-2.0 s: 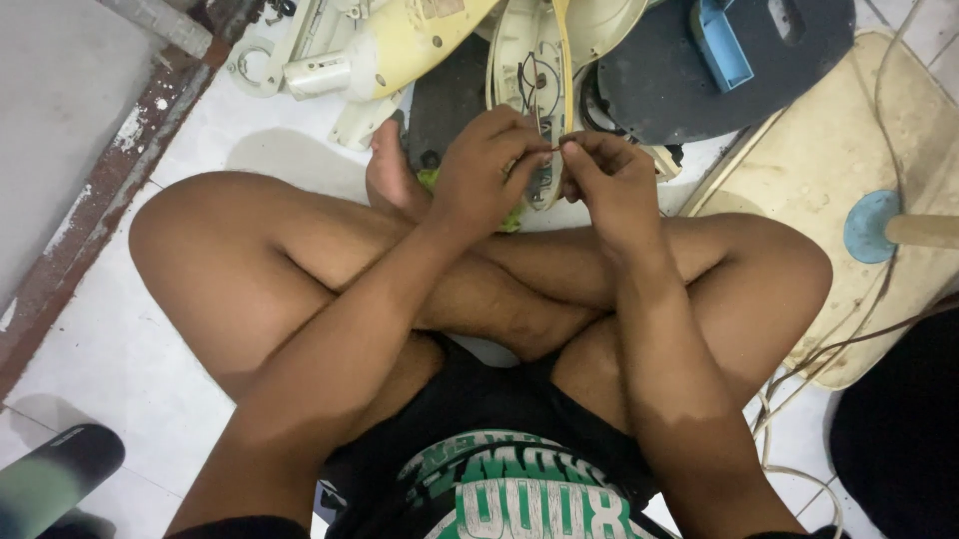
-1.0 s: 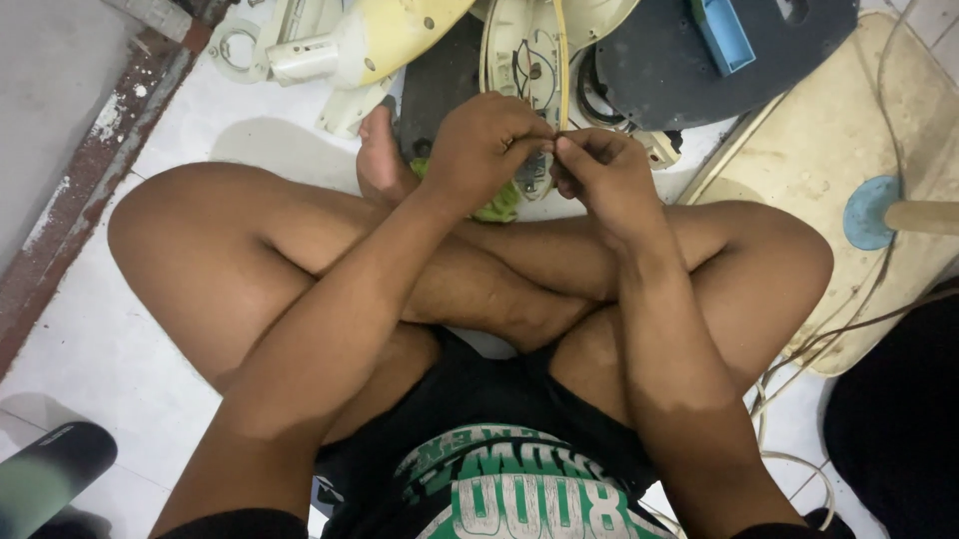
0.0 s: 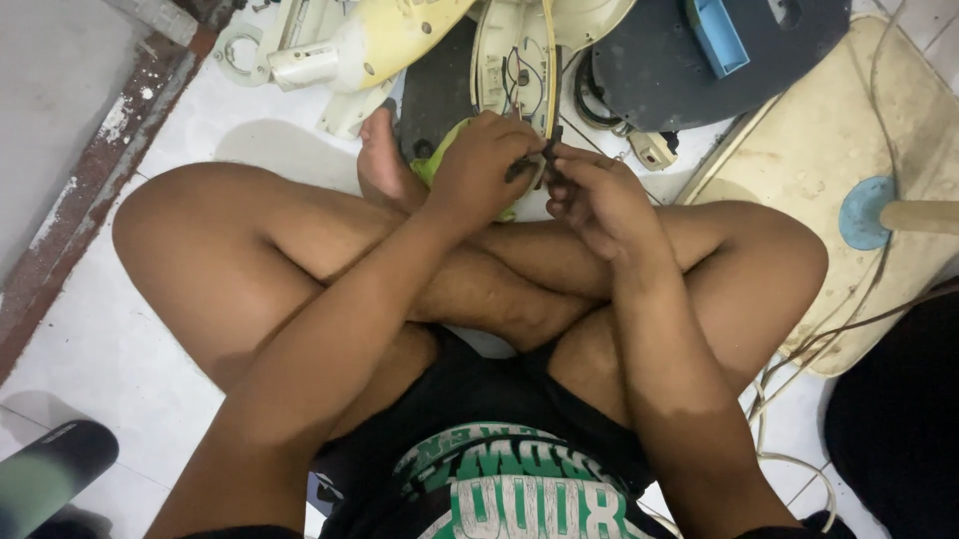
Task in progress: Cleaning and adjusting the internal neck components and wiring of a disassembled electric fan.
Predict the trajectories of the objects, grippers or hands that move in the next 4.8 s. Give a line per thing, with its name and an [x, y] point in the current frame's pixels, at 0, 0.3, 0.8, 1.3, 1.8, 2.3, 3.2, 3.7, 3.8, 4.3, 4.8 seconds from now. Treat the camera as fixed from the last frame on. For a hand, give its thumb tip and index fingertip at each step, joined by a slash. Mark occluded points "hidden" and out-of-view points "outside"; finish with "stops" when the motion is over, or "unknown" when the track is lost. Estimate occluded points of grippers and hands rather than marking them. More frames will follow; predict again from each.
thin fan wires with black tape: [547, 151] [543, 153] [538, 146] [529, 146] [537, 142] [541, 139] [548, 137] [543, 133] [546, 133] [553, 142] [554, 133]
left hand: [538, 164]/[540, 152] [532, 161]/[539, 158] [518, 157]/[530, 141] [516, 141]/[518, 134] [527, 136]/[527, 130] [525, 137]/[542, 129] [534, 140]/[536, 133] [535, 128]/[539, 123] [537, 127]/[542, 121] [546, 137]/[550, 135] [538, 146]/[551, 134]
right hand: [554, 161]/[547, 148] [558, 170]/[546, 157] [542, 154]/[543, 148] [542, 150]/[537, 147] [543, 155]/[539, 146] [547, 145]/[545, 145] [568, 135]/[557, 126] [552, 142]/[546, 127] [553, 145]/[554, 139] [562, 150]/[563, 171] [565, 138]/[555, 151]

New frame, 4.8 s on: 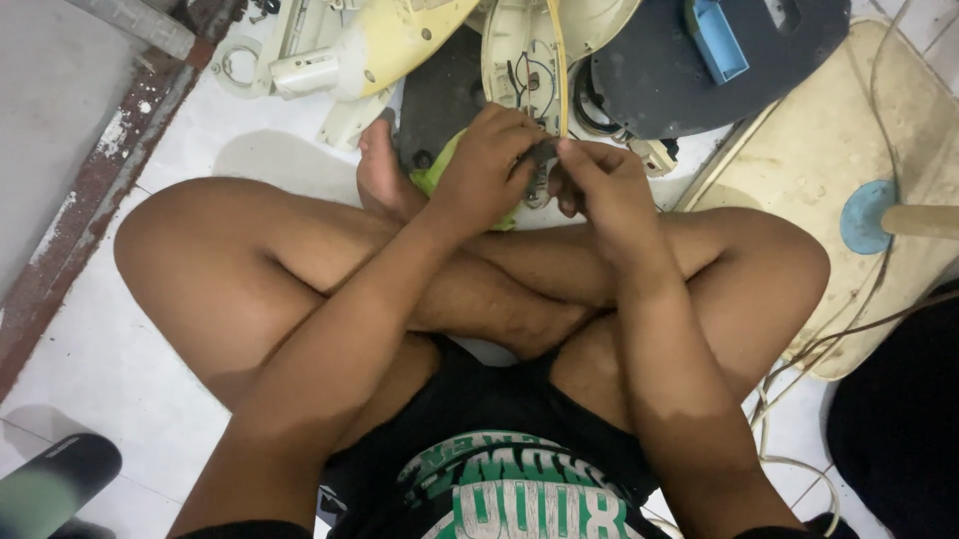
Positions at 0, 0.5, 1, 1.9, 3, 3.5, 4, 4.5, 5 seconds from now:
left hand: [536, 152]/[549, 141] [533, 152]/[548, 148] [538, 131]/[543, 128] [539, 129]/[538, 130] [541, 133]/[542, 127] [542, 145]/[537, 144] [541, 150]/[540, 149] [527, 137]/[529, 139] [532, 140]/[525, 141]
right hand: [562, 144]/[553, 157] [552, 146]/[555, 138] [561, 139]/[561, 144] [552, 140]/[552, 130] [573, 136]/[590, 137] [566, 143]/[589, 143] [603, 129]/[606, 114] [546, 147]/[531, 132] [541, 149]/[536, 142]

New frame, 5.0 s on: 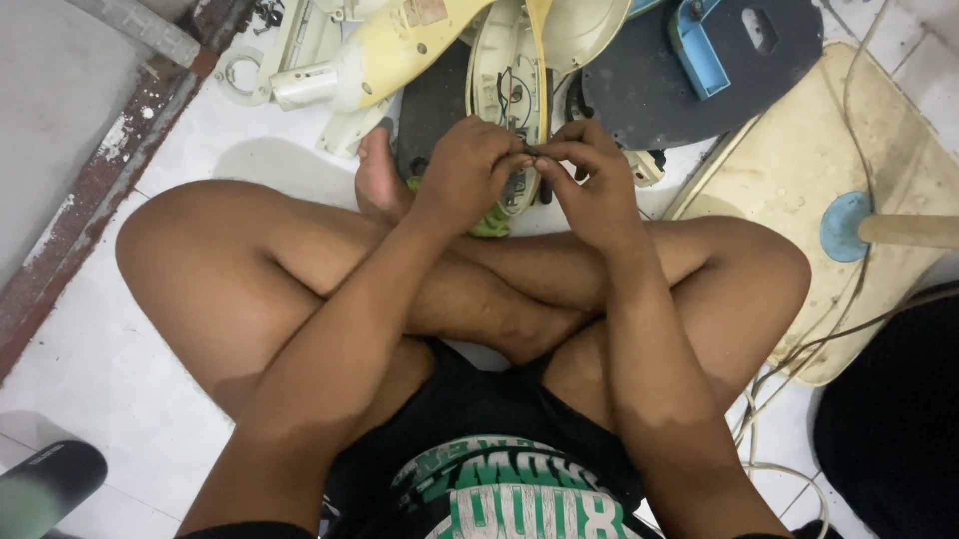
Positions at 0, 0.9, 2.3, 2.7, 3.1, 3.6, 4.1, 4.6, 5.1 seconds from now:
left hand: [528, 151]/[521, 151] [527, 147]/[521, 146] [522, 145]/[522, 152] [529, 152]/[524, 154] [533, 164]/[519, 156] [533, 170]/[521, 160] [518, 173]/[520, 135] stops
right hand: [537, 158]/[532, 152] [605, 131]/[598, 133] [566, 151]/[571, 133] [540, 163]/[541, 155] [563, 153]/[540, 161] [539, 159]/[540, 161] [537, 160]/[533, 156] [532, 172]/[520, 163] [536, 180]/[537, 178]

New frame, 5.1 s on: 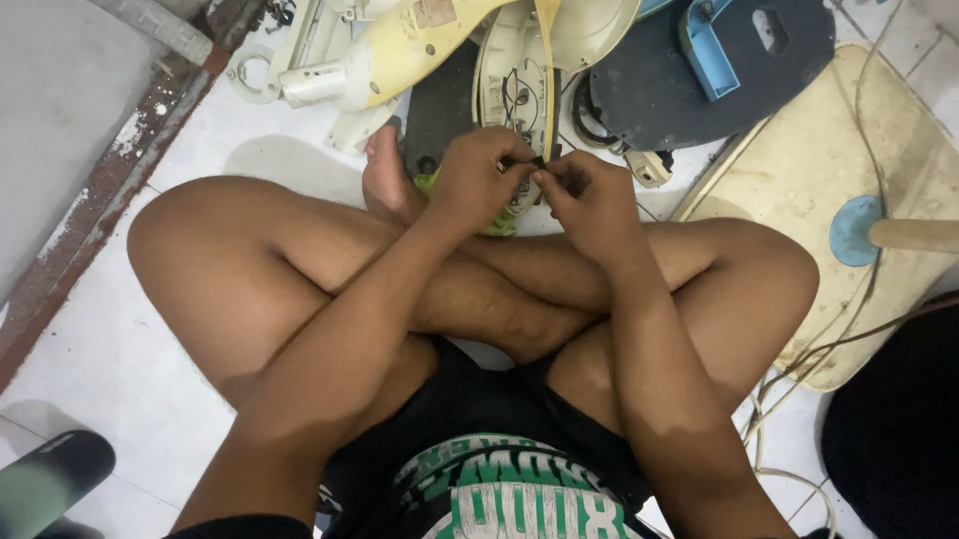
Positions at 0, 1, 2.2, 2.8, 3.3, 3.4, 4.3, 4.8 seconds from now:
left hand: [528, 164]/[528, 155] [531, 160]/[532, 152] [530, 149]/[536, 142] [534, 160]/[534, 163] [535, 168]/[533, 177] [535, 168]/[530, 184] [531, 177]/[521, 182] [531, 171]/[534, 167]
right hand: [544, 177]/[546, 176] [547, 177]/[544, 177] [546, 173]/[549, 140] [541, 168]/[533, 187] [547, 176]/[536, 185] [545, 174]/[536, 183] [562, 166]/[555, 174] [544, 172]/[547, 172]

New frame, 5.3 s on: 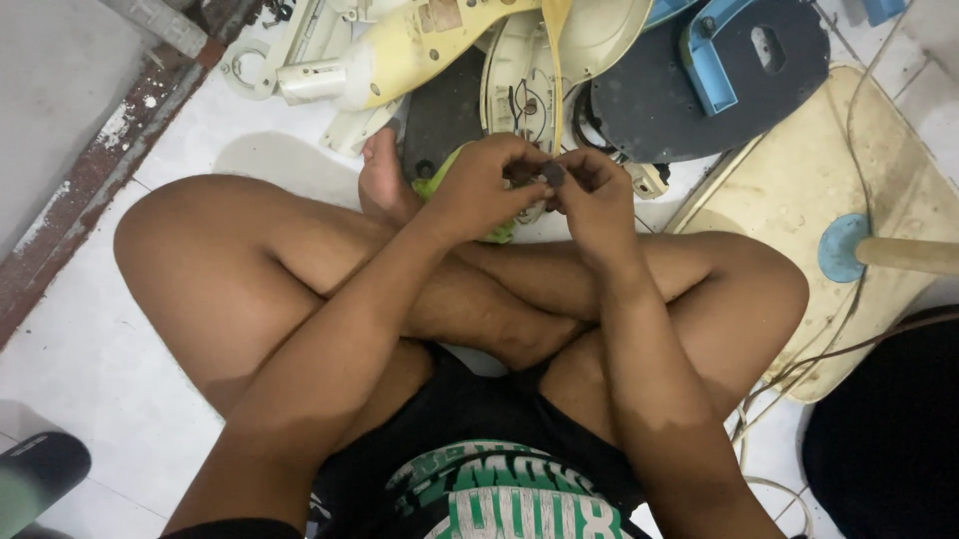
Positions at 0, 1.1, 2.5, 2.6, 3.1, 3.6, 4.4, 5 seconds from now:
thin fan wires with black tape: [550, 175] [540, 154] [538, 149] [541, 147] [549, 152] [562, 150] [548, 150] [548, 149]
left hand: [548, 189]/[542, 162] [525, 148]/[528, 154] [542, 153]/[528, 149] [542, 151]/[523, 142] [537, 142]/[545, 150] [551, 154]/[560, 145] [535, 141]/[537, 147] [532, 126]/[536, 142]
right hand: [552, 172]/[549, 171] [533, 169]/[534, 164] [545, 165]/[545, 168] [546, 165]/[546, 168] [549, 158]/[548, 163] [554, 150]/[594, 161] [556, 154]/[550, 146] [556, 162]/[555, 156]

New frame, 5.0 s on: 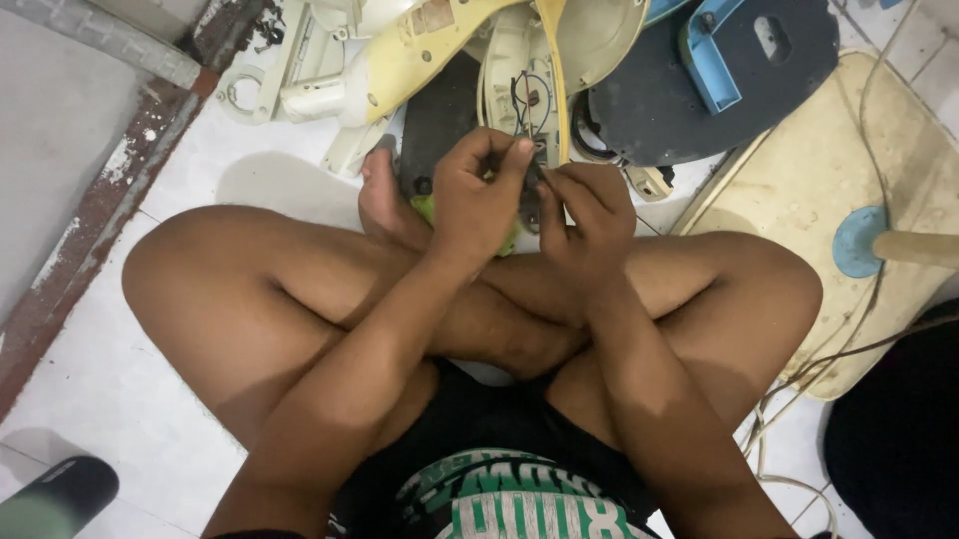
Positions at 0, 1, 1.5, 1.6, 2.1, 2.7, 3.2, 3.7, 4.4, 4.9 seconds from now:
thin fan wires with black tape: [536, 165] [541, 164] [535, 154] [545, 152] [538, 153] [547, 156] [550, 161] [546, 165] [549, 165] [545, 184]
left hand: [520, 142]/[525, 157] [546, 157]/[541, 158] [527, 144]/[528, 162] [534, 159]/[537, 160] [524, 159]/[533, 151] [531, 168]/[537, 161] [544, 160]/[537, 158] [536, 161]/[526, 157] [542, 171]/[554, 169] [543, 187]/[537, 181]
right hand: [544, 179]/[543, 173] [534, 190]/[521, 174] [527, 172]/[541, 154] [526, 177]/[539, 147] [533, 170]/[533, 157] [538, 174]/[550, 155] [554, 165]/[552, 159] [549, 179]/[549, 171] [548, 175]/[554, 152] [544, 186]/[558, 191]

